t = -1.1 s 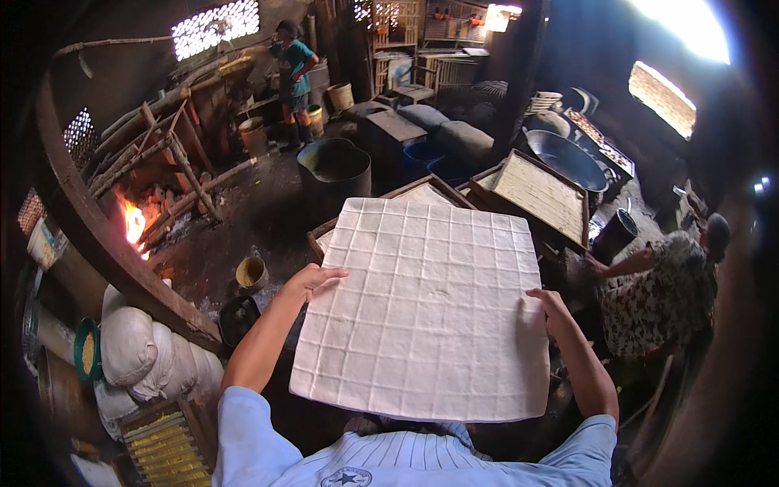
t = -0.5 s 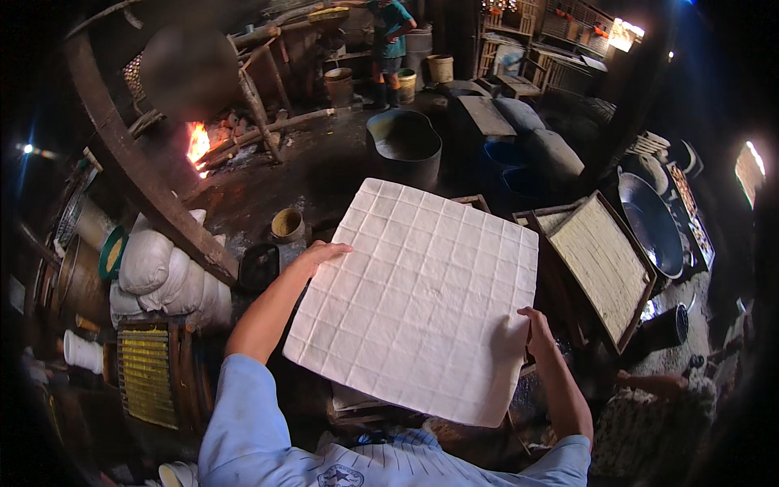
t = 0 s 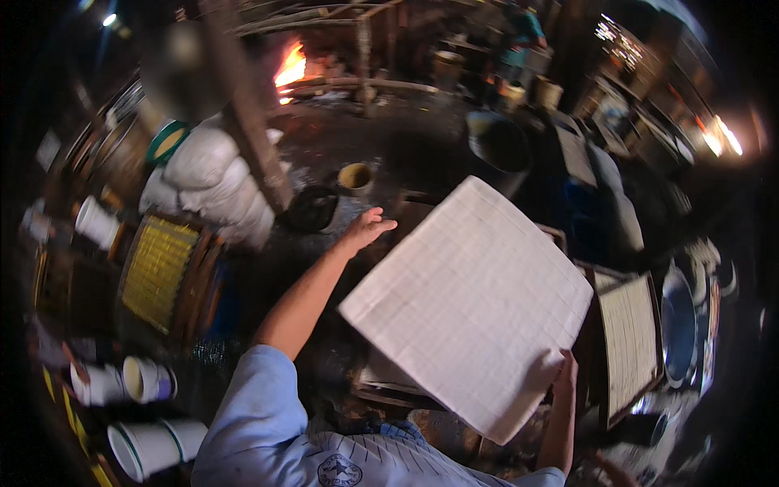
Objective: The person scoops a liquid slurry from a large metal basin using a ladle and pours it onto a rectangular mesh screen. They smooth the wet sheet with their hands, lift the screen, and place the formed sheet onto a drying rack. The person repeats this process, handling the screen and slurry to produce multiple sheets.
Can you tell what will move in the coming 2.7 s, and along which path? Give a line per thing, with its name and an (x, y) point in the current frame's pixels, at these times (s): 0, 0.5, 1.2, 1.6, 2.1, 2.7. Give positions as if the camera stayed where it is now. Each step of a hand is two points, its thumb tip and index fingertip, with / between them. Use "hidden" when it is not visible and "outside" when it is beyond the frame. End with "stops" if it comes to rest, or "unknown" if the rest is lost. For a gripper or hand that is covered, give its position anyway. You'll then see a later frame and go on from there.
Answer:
white square tofu slab with grid pattern: (469, 304) (486, 278) hidden hidden hidden hidden
left hand: (394, 225)/(379, 214) (264, 439)/(267, 439) (154, 389)/(159, 390) (107, 357)/(111, 359) (69, 289)/(71, 289) (60, 274)/(62, 275)
right hand: (569, 353)/(566, 356) (595, 214)/(607, 195) (131, 334)/(134, 328) (109, 289)/(111, 288) (124, 248)/(124, 250) (64, 213)/(65, 213)

